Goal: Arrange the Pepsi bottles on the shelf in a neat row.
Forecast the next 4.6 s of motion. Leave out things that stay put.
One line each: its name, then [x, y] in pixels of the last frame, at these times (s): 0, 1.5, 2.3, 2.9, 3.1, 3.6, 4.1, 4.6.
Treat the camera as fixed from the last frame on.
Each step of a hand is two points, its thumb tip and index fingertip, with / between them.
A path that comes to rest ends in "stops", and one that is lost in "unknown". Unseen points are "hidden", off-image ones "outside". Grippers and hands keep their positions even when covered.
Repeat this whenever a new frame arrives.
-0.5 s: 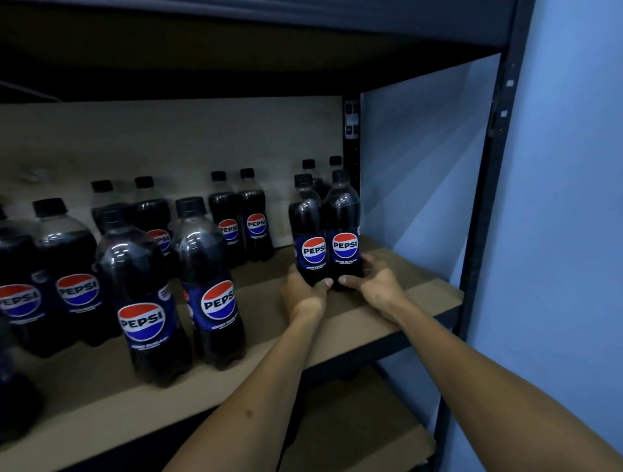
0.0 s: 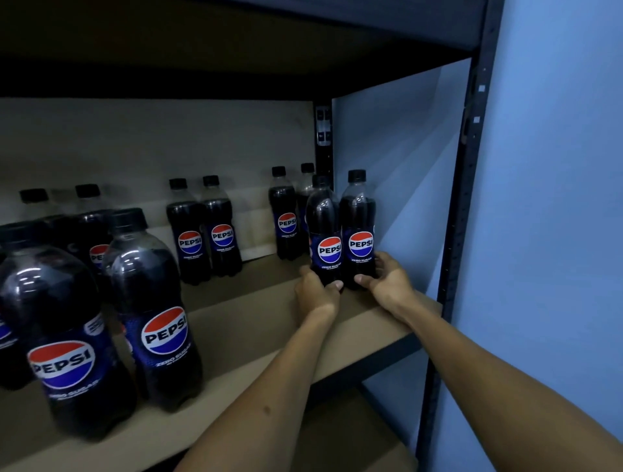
Pepsi bottle with black cap: [325, 235] [320, 243] [317, 252] [292, 249] stops
Pepsi bottle with black cap: [358, 230] [358, 239] [361, 251] [334, 250] [333, 249] stops
left hand: [337, 281]/[315, 272] [334, 295]/[311, 282] [332, 311]/[309, 308] [306, 306]/[276, 297] [305, 308]/[277, 298] stops
right hand: [356, 277]/[364, 254] [358, 292]/[371, 263] [357, 313]/[369, 283] [333, 307]/[345, 299] [331, 305]/[343, 299] [335, 298]/[350, 298] [336, 298]/[348, 300] [335, 298]/[349, 304]

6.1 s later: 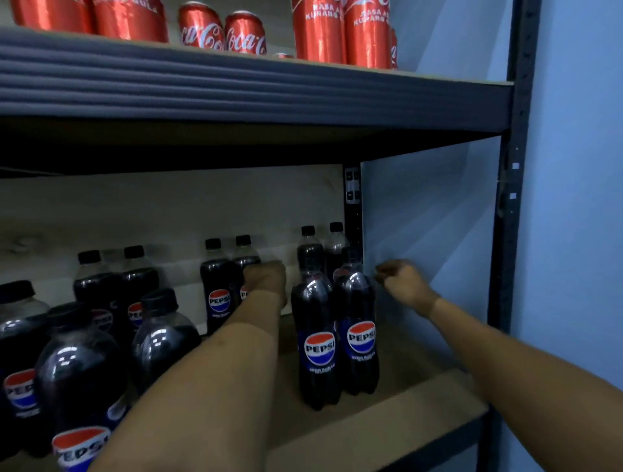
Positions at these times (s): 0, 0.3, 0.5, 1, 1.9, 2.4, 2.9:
Pepsi bottle with black cap: [311, 271] [311, 271] [312, 268] [324, 271] [329, 278] stops
Pepsi bottle with black cap: [340, 267] [340, 267] [337, 265] [351, 268] [355, 274] stops
right hand: [376, 278]/[375, 275] [337, 227]/[342, 217] [328, 229]/[331, 218] [345, 232]/[346, 223] [354, 232]/[350, 223] [352, 234]/[351, 226] [356, 228]/[358, 221]

